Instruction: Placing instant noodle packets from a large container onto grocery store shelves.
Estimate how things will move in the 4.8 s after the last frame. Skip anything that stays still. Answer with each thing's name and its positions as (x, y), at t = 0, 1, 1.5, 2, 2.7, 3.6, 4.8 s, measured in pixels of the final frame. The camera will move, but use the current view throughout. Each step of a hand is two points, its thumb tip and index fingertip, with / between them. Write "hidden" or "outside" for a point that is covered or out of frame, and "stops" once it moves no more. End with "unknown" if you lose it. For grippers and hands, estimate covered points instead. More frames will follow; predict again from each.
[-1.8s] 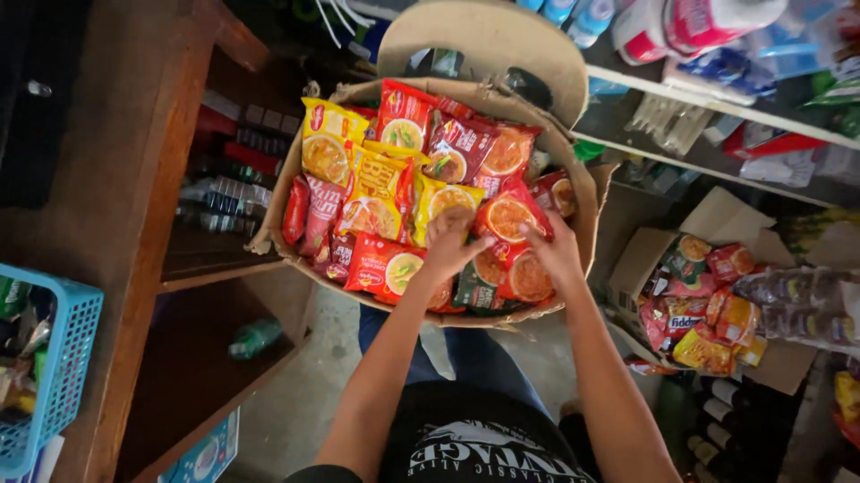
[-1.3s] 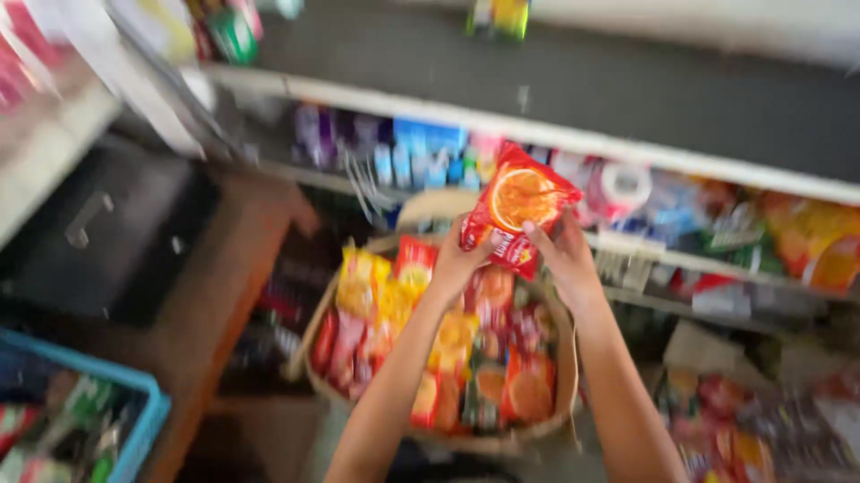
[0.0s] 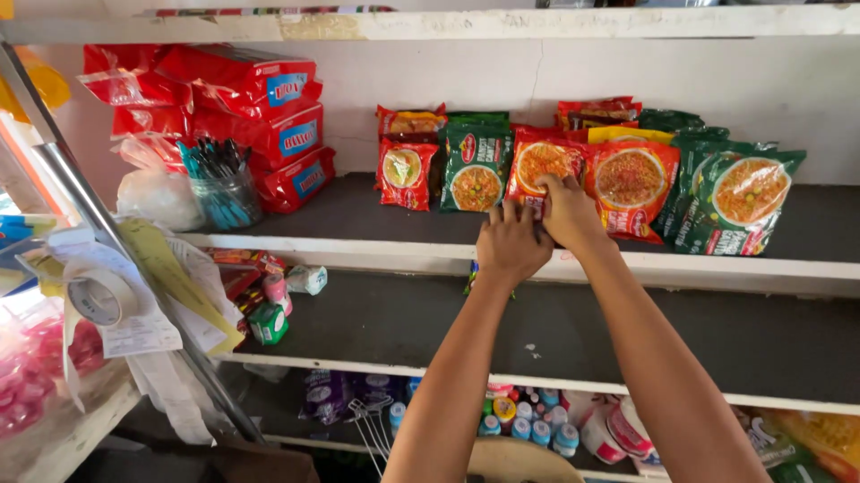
red noodle packet: (544, 166) hidden hidden hidden (528, 147) stops
maroon noodle packet: outside outside outside (488, 439) (501, 174) (479, 156) (479, 156)
left hand: (539, 233)/(527, 213) outside outside (493, 453)/(483, 418) (461, 255)/(454, 224) (473, 278)/(470, 226) outside/(511, 473)
right hand: (548, 203)/(540, 181) outside outside (508, 466)/(510, 416) (493, 190)/(548, 155) (519, 264)/(512, 250) outside

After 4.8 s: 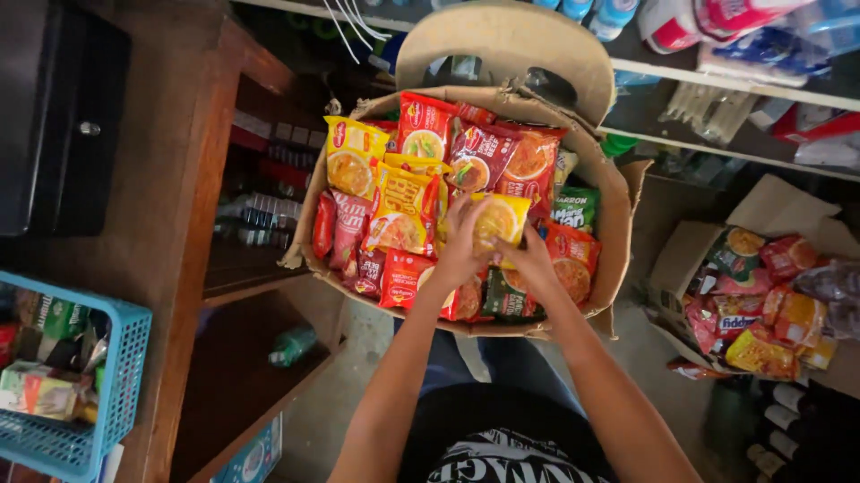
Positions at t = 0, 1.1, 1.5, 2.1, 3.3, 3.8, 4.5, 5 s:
orange pancit canton packet: (570, 264) hidden hidden hidden (532, 251) (506, 244) (451, 50) hidden
green pancit canton packet: (507, 290) (507, 290) (507, 290) (507, 290) (507, 290) (479, 214) (420, 290) (420, 290)
left hand: (497, 251)/(488, 199) outside outside outside (488, 263)/(464, 234) (501, 244)/(482, 192) (455, 80)/(432, 17) unknown

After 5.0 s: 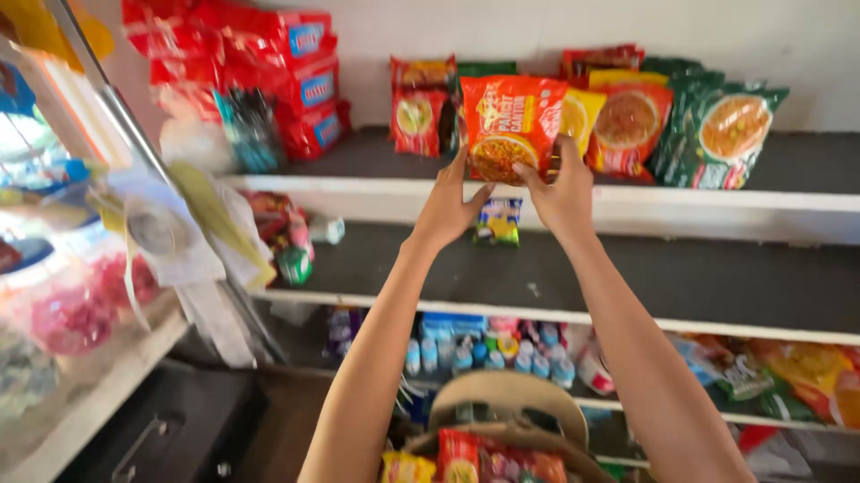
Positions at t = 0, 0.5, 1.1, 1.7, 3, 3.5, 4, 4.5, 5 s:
orange pancit canton packet: (511, 127) (498, 136) (491, 112) stops
green pancit canton packet: (527, 435) (527, 435) (527, 435) (527, 423) (711, 87) (639, 116) (621, 121) stops
yellow and red BIG noodle packet: (450, 433) (450, 433) (450, 433) (450, 433) (450, 433) (450, 433) (450, 433) (450, 433) (435, 410)
left hand: (492, 186)/(461, 140) (479, 176)/(461, 160) (493, 259)/(483, 226) outside/(512, 454) (603, 193)/(583, 141) (581, 213)/(582, 158) (581, 267)/(571, 210) (506, 464)/(490, 428) (445, 439)/(424, 420)
right hand: (518, 164)/(545, 141) (513, 168)/(531, 154) (526, 229)/(525, 212) (559, 460)/(554, 432) (673, 112)/(693, 114) (619, 153)/(623, 135) (619, 186)/(621, 170) (517, 419)/(510, 411) (459, 438)/(465, 428)

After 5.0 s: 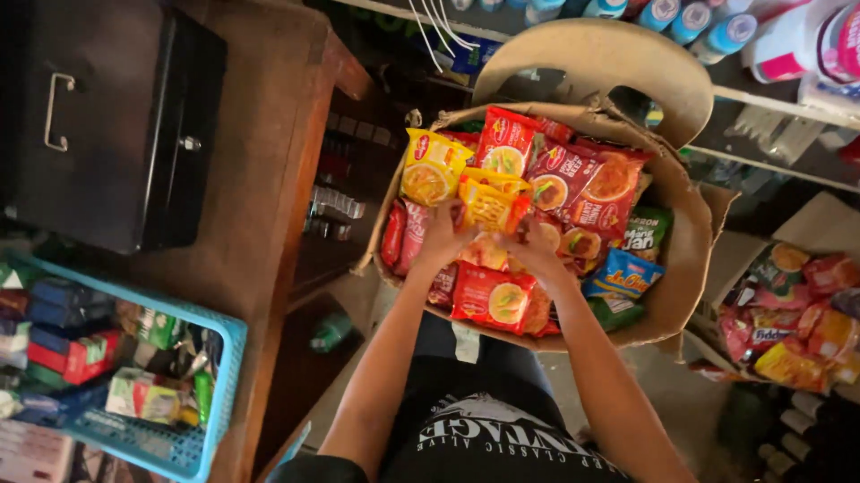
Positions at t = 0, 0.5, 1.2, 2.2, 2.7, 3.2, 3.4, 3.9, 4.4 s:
yellow and red BIG noodle packet: (489, 219) (520, 139) hidden outside hidden hidden hidden hidden hidden
yellow chicken noodle packet: hidden (519, 246) (519, 246) (519, 246) (519, 246) (519, 246) (519, 246) (545, 163) (599, 185)
left hand: (481, 227)/(457, 199) (505, 147)/(494, 110) outside outside outside (536, 47)/(556, 30) (533, 207)/(548, 198) (518, 212)/(482, 181) (529, 204)/(498, 185)
right hand: (499, 231)/(506, 218) (555, 152)/(560, 122) unknown

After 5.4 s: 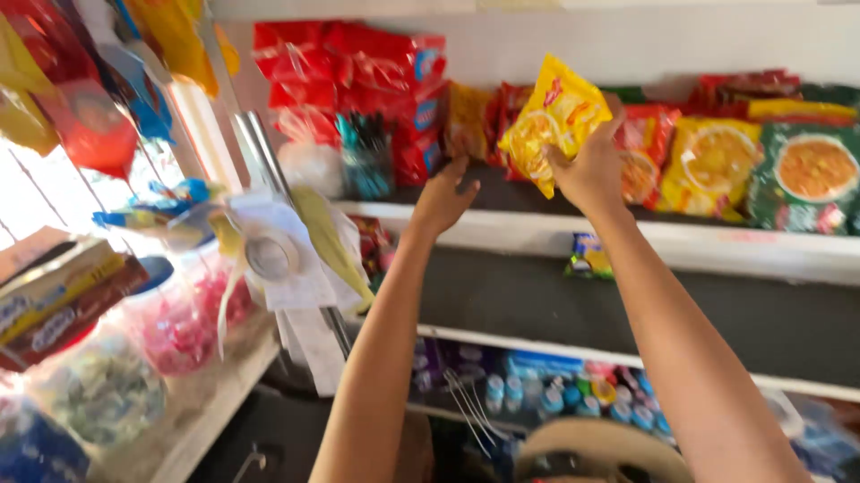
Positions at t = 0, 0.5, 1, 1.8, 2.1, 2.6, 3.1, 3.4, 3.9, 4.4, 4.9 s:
yellow chicken noodle packet: (554, 125) (466, 144) (468, 129) hidden hidden hidden hidden hidden hidden hidden hidden
red chicken noodle packet: outside outside outside outside outside outside outside outside (581, 410) (585, 419) (620, 306)
yellow chicken noodle packet: hidden hidden hidden hidden hidden outside outside outside (596, 433) stops
left hand: (479, 186)/(467, 158) (484, 206)/(472, 185) (482, 198)/(476, 187) (488, 299)/(489, 277) outside/(540, 451) outside/(523, 478) outside outside (571, 457)/(531, 409) (579, 438)/(543, 422) (573, 308)/(560, 285)
right hand: (547, 143)/(609, 102) (480, 158)/(500, 114) (466, 160)/(457, 152) (594, 301)/(579, 299) (616, 460)/(606, 448) outside outside outside (600, 423)/(617, 389) (602, 446)/(606, 414) (596, 335)/(598, 309)

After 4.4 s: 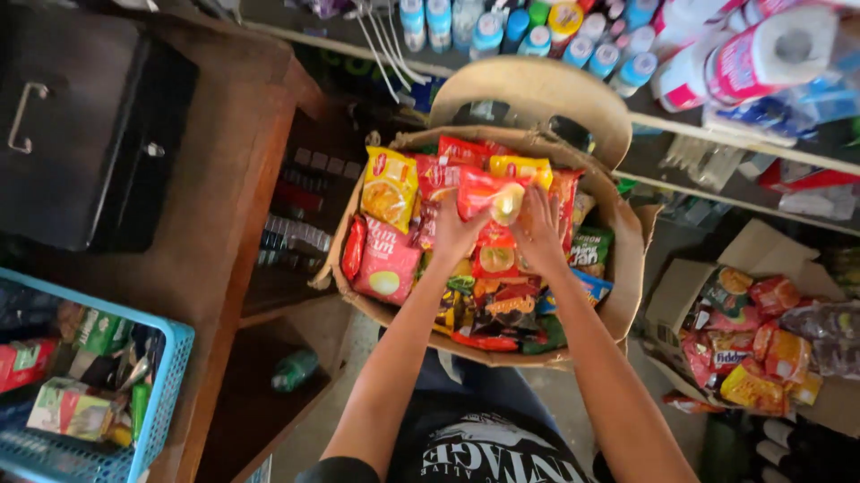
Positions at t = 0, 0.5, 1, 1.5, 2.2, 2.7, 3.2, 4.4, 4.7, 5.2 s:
red chicken noodle packet: (490, 197) (500, 45) hidden hidden hidden hidden hidden hidden hidden hidden
orange noodle packet: (501, 285) (511, 268) (511, 268) (511, 268) (511, 268) (511, 268) (517, 242) hidden hidden outside
left hand: (491, 206)/(459, 184) (484, 36)/outside outside outside outside (470, 231)/(471, 198) (483, 256)/(479, 225) outside outside outside
right hand: (512, 217)/(530, 185) (523, 95)/(546, 43) unknown

